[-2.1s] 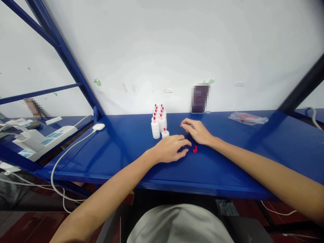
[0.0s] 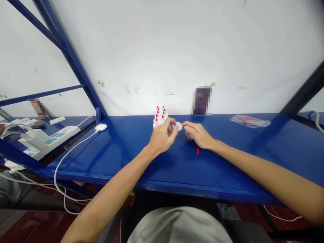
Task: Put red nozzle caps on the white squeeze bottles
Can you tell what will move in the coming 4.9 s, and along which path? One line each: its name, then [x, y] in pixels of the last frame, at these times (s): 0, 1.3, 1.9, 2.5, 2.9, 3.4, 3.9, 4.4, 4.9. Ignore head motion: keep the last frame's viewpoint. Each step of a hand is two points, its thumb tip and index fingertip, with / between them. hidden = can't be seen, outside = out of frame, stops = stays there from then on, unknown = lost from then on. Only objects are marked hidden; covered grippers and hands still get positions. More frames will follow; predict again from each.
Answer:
white plastic nozzle top: [178, 126] [167, 132] stops
white plastic nozzle top: hidden hidden [191, 135] [184, 136] [183, 135] [161, 124] [164, 126] [164, 126] [165, 129]
small red nozzle cap: [175, 124] [165, 127] [165, 127] [165, 127] [165, 127] hidden hidden hidden hidden
small red nozzle cap: [198, 150] [198, 149] [190, 140] [182, 131] [182, 131] [162, 118] [166, 121] [164, 121] [164, 124]
left hand: [177, 128]/[176, 126] [192, 151]/[200, 148] [186, 133]/[186, 131] [185, 139]/[187, 137] [183, 134]/[184, 133] [162, 122]/[162, 119] [166, 123]/[166, 121] [165, 123]/[165, 119] [198, 156]/[200, 154]
right hand: [184, 127]/[181, 132] [188, 126]/[183, 130] [186, 125]/[180, 132] [186, 135]/[182, 130] [184, 131]/[184, 123] [187, 126]/[185, 121] [187, 126]/[185, 123] [186, 127]/[184, 124] [188, 125]/[184, 123]

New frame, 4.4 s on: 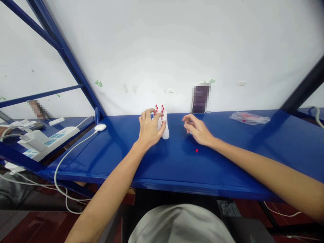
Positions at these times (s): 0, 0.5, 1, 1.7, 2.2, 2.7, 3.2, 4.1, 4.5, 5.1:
white plastic nozzle top: hidden [191, 131] [190, 137] [182, 135] [170, 138] [165, 130] [164, 126] stops
small red nozzle cap: [197, 151] [197, 152] [186, 130] [179, 125] [173, 123] [166, 122] [163, 117] stops
left hand: [164, 122]/[163, 117] [197, 154]/[199, 152] [186, 136]/[188, 134] [176, 127]/[177, 128] [174, 138]/[172, 136] [168, 132]/[168, 129] [166, 126]/[164, 122] [167, 127]/[162, 123] [166, 126]/[160, 125] [146, 123]/[148, 129]
right hand: [185, 125]/[183, 122] [187, 123]/[183, 121] [187, 134]/[179, 123] [183, 125]/[182, 118] [180, 134]/[177, 132] [182, 130]/[184, 132] [181, 135]/[181, 136] [181, 137]/[181, 138] [181, 137]/[181, 138] [181, 139]/[181, 141]

